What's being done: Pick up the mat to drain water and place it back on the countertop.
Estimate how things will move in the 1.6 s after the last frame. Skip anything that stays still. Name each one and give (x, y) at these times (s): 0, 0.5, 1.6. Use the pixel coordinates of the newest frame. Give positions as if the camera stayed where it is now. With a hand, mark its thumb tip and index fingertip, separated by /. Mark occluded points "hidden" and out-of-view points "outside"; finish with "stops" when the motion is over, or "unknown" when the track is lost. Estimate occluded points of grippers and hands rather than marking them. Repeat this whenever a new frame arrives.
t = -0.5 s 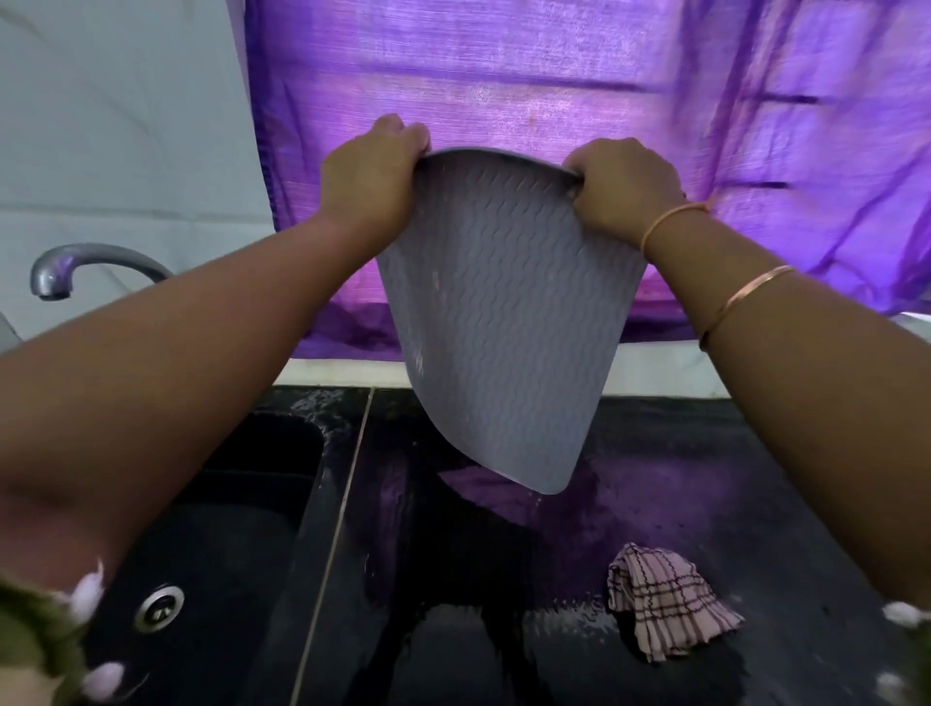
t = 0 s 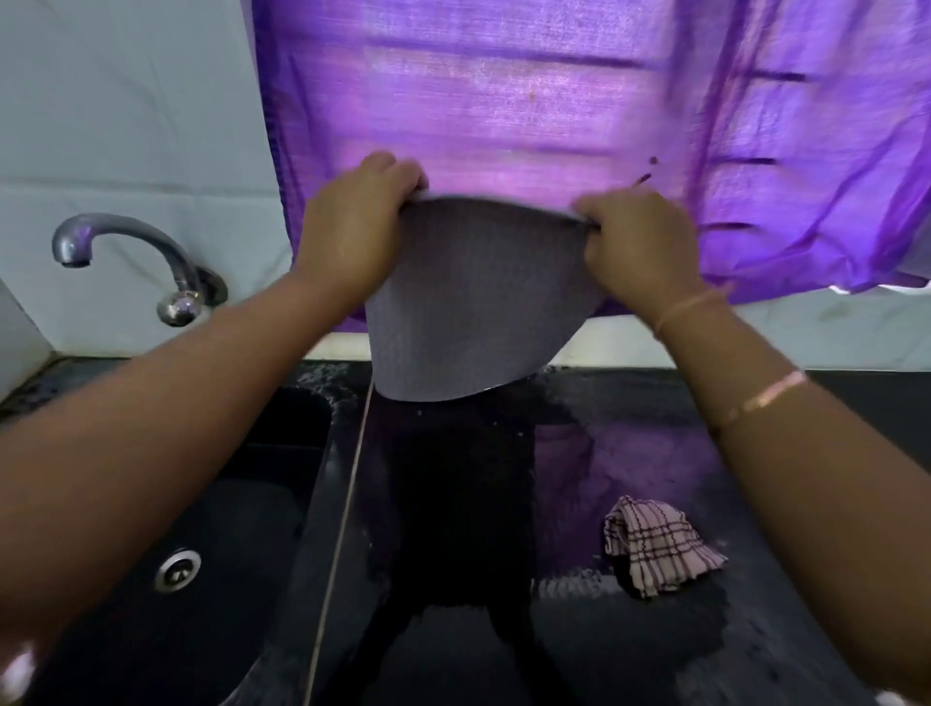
gray ribbed silicone drying mat: (477, 296) (464, 506) (481, 589)
left hand: (386, 204)/(408, 188) (375, 570)/(405, 555) outside/(422, 687)
right hand: (606, 234)/(583, 223) (554, 564)/(533, 545) (558, 705)/(543, 668)

